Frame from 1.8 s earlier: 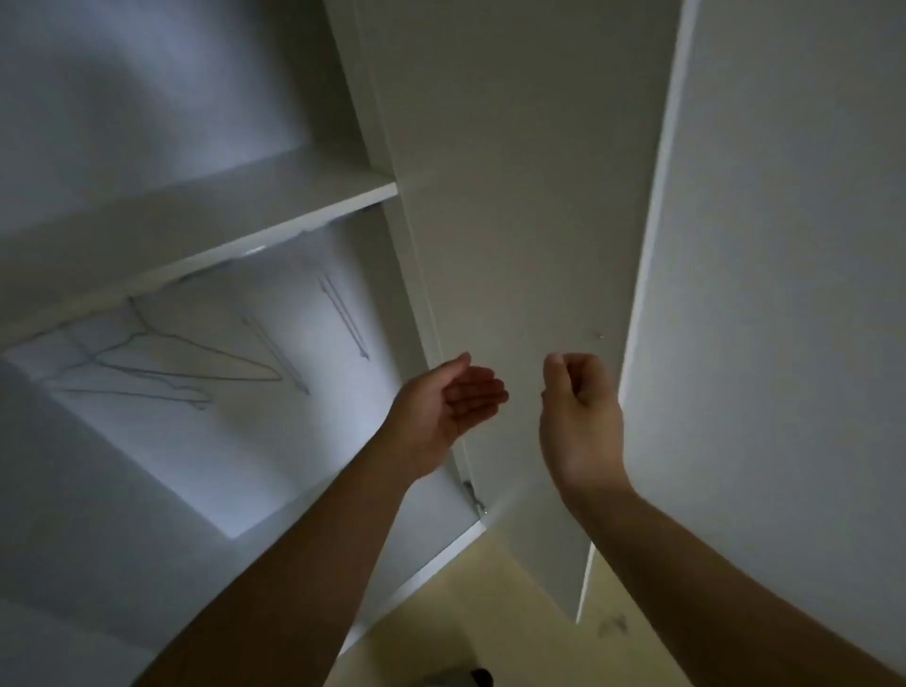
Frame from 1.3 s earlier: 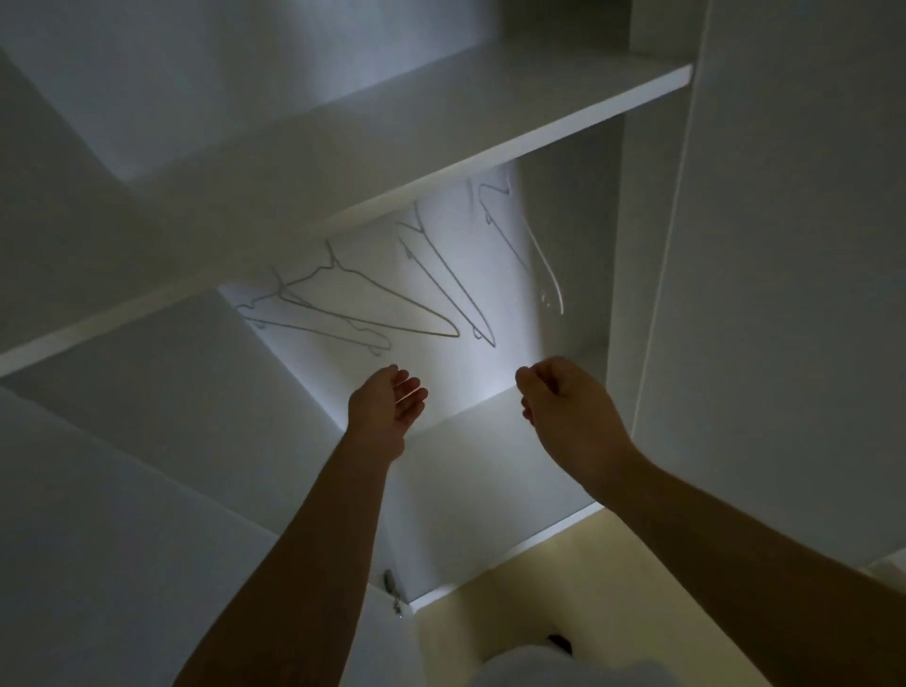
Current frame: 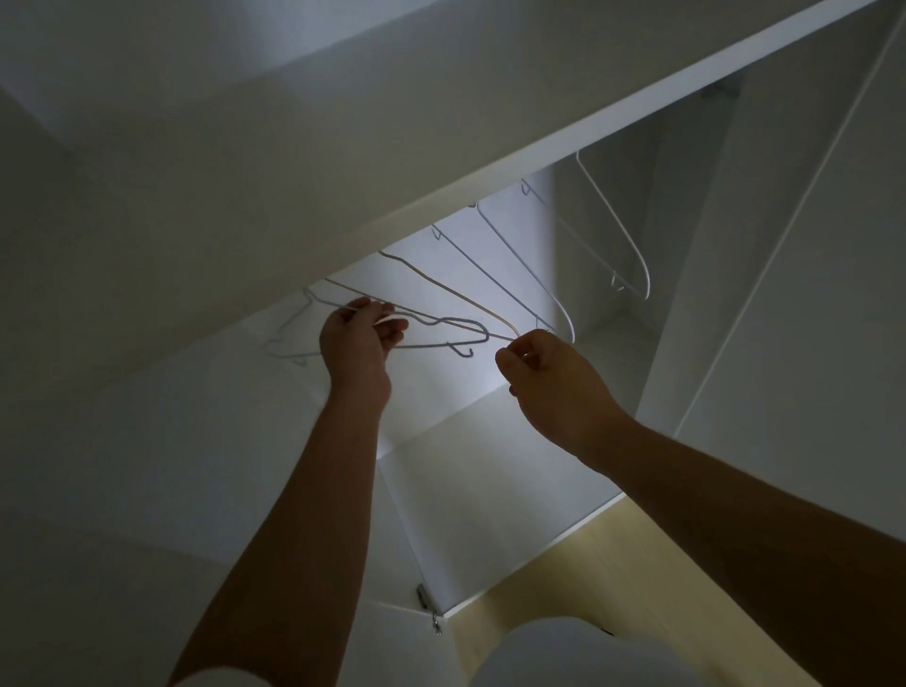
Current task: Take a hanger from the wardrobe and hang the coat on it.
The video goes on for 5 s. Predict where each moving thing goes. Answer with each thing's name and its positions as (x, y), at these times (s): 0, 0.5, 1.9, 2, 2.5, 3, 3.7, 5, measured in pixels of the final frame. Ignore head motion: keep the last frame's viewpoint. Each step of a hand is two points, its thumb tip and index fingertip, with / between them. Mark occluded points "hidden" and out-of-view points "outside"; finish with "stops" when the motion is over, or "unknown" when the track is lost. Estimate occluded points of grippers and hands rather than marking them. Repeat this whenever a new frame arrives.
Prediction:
white wire hanger: (382, 330) (575, 428) hidden hidden hidden hidden hidden hidden
left hand: (379, 312)/(371, 305) (575, 415)/(586, 419) unknown
right hand: (502, 348)/(504, 359) (648, 401)/(649, 415) unknown

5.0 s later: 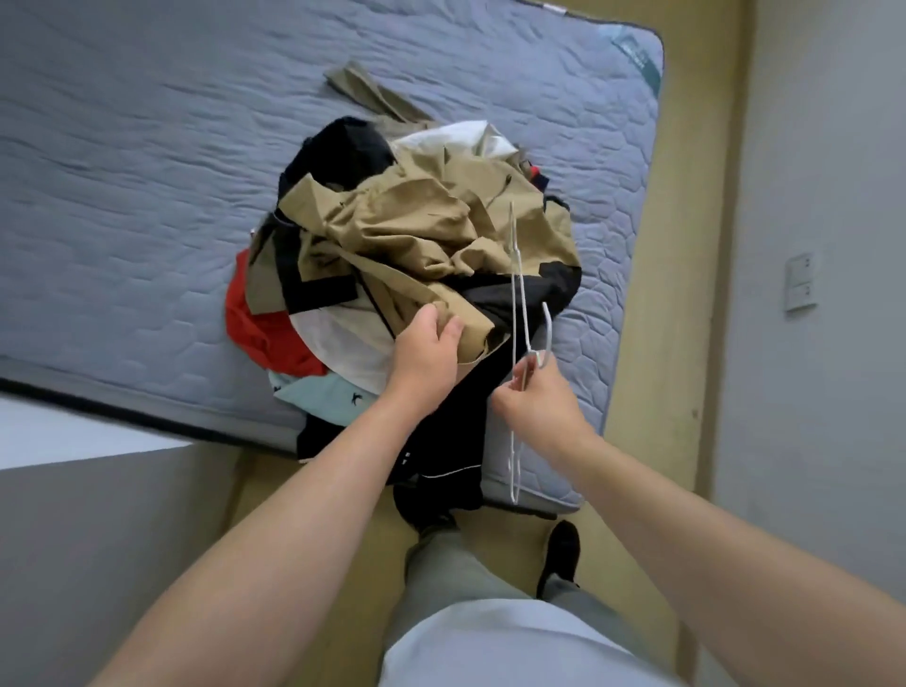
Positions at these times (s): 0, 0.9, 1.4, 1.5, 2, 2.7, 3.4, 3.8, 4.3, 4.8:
white wire hanger: (521, 354) (902, 222) outside outside outside outside outside outside (893, 76) outside
tan and black coat: (418, 248) (625, 261) (623, 343) (633, 347) (605, 348) (668, 373) (615, 341) (625, 346) (608, 371) (640, 365)
left hand: (455, 316)/(452, 335) (851, 248)/(867, 242) outside outside outside (819, 243)/(804, 264) (570, 392)/(548, 372) (706, 302)/(659, 289) (831, 334)/(795, 229) outside
right hand: (500, 393)/(515, 378) (788, 347)/(845, 327) outside outside outside (856, 343)/(821, 327) outside outside (789, 281)/(781, 243) (870, 360)/(834, 134)

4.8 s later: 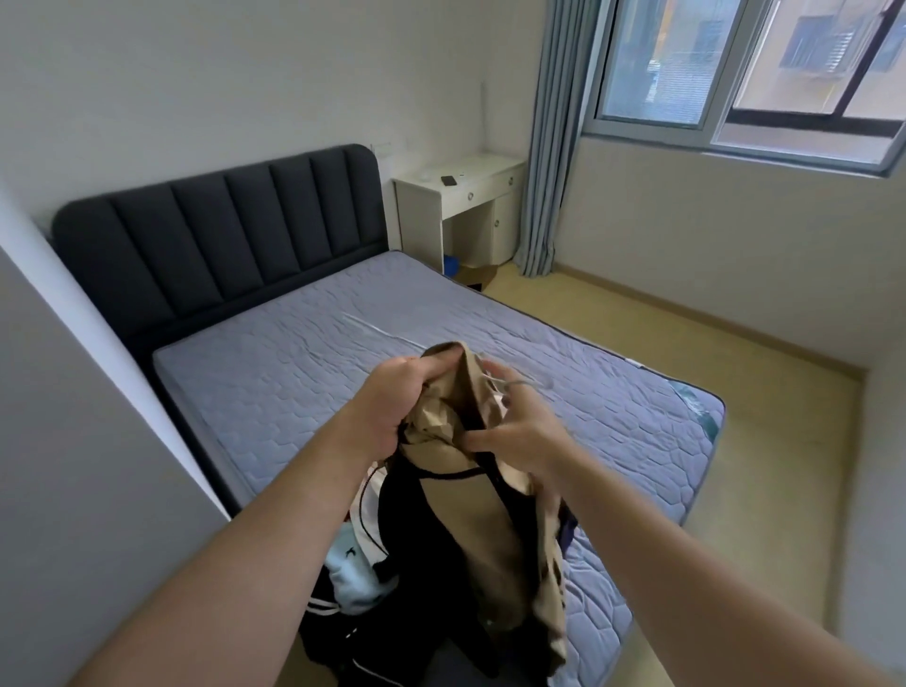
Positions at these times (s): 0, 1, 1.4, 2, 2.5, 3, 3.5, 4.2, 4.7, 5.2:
white wire hanger: (488, 380) (510, 376) (536, 420) (478, 467) (452, 520) (445, 529) (441, 556) (508, 453) (485, 515) (435, 460)
tan and black coat: (467, 510) (480, 534) (453, 552) (417, 574) (404, 580) (383, 581) (410, 565) (449, 539) (433, 544) (414, 541)
left hand: (462, 352)/(466, 378) (436, 458)/(444, 455) (473, 422)/(460, 429) (362, 409)/(373, 431) (354, 427)/(349, 435) (403, 427)/(396, 431) (432, 441)/(433, 429) (366, 445)/(403, 413) (436, 444)/(414, 438) (411, 426)/(360, 434)
right hand: (454, 443)/(473, 369) (521, 426)/(521, 426) (496, 450)/(509, 455) (484, 417)/(499, 490) (478, 471)/(488, 503) (460, 474)/(461, 508) (453, 469)/(450, 483) (472, 444)/(454, 436) (493, 459)/(465, 460) (511, 447)/(501, 452)

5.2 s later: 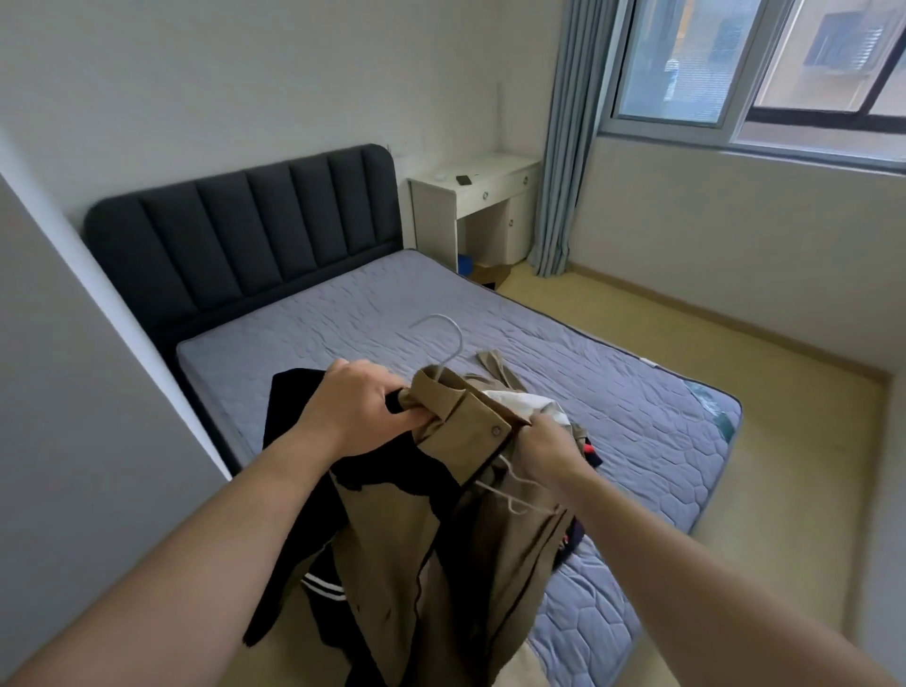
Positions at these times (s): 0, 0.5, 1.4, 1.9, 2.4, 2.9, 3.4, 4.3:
white wire hanger: (453, 439) (418, 418) (360, 378) (324, 400) (265, 417) outside hidden hidden
tan and black coat: (432, 517) (434, 509) (368, 509) (386, 494) (297, 487) outside hidden hidden
left hand: (430, 407)/(381, 413) (410, 383)/(344, 406) (368, 358)/(307, 401) (331, 382)/(300, 434) (247, 406)/(230, 457) outside unknown
right hand: (526, 432)/(515, 437) (517, 454)/(516, 438) (441, 306)/(444, 342) (433, 395)/(399, 395) (336, 430)/(316, 391) (84, 576)/(96, 577) unknown

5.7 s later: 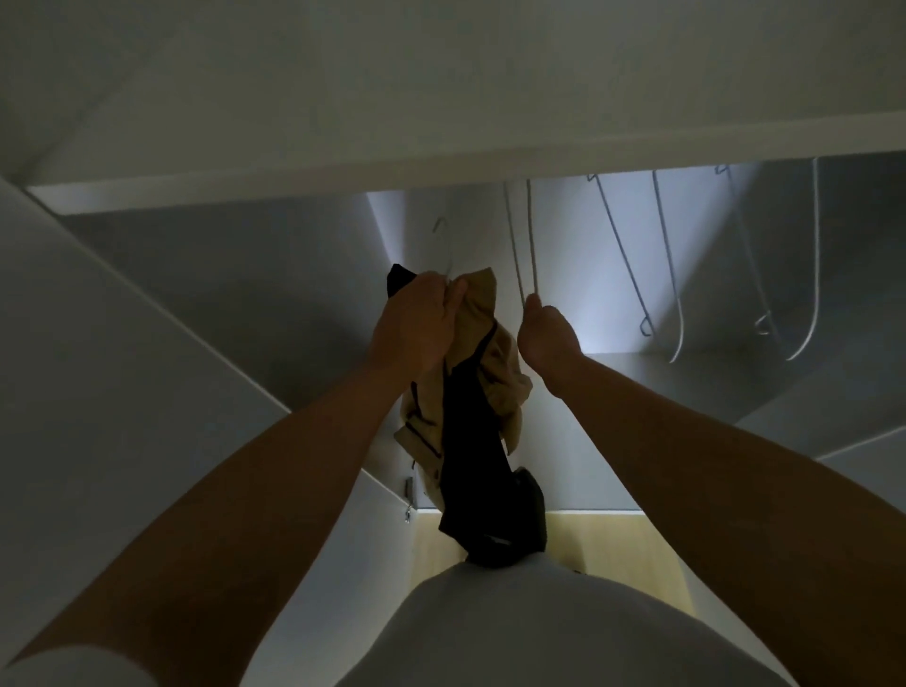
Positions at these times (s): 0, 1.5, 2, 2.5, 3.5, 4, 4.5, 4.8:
white wire hanger: (447, 276) hidden hidden hidden hidden (589, 174) hidden hidden
tan and black coat: (464, 404) (575, 357) (562, 343) (585, 349) (561, 289) stops
beige wire hanger: (524, 248) (799, 244) (841, 255) (841, 255) (841, 255) (841, 255) hidden hidden
white wire hanger: (644, 262) (812, 246) (850, 257) (850, 257) (850, 257) (850, 257) hidden hidden
left hand: (457, 282)/(441, 314) (636, 186)/(610, 232) unknown
right hand: (522, 308)/(525, 312) (765, 301)/(761, 313) (684, 263)/(694, 277) (681, 251)/(685, 268) (595, 404)/(596, 385) (583, 443)/(580, 440) (540, 458)/(550, 458) (528, 446)/(526, 445)

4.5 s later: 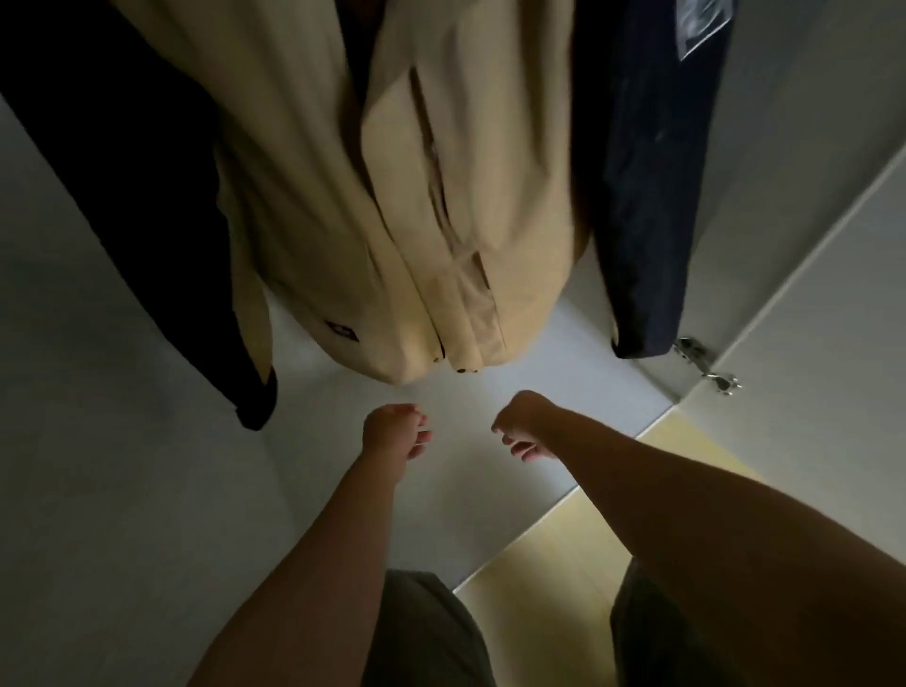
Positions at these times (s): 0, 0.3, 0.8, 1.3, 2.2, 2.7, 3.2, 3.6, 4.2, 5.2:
tan and black coat: (403, 170) (403, 170) (403, 170) (432, 239) (442, 243) (430, 248) (409, 250) (407, 248) (419, 243) (400, 239)
left hand: (409, 418)/(421, 411) (410, 406)/(416, 406) (407, 380)/(394, 371) (456, 359)/(443, 362) (463, 379)/(464, 382) (456, 367)/(462, 378) (434, 361)/(443, 371) (400, 351)/(428, 367) (413, 371)/(412, 374) (417, 391)/(413, 399)
right hand: (506, 434)/(518, 424) (474, 433)/(470, 434) (456, 404)/(452, 397) (479, 386)/(482, 374) (483, 369)/(479, 387) (490, 394)/(476, 392) (449, 434)/(442, 404) (454, 417)/(451, 402) (457, 405)/(469, 403) (441, 401)/(442, 389)

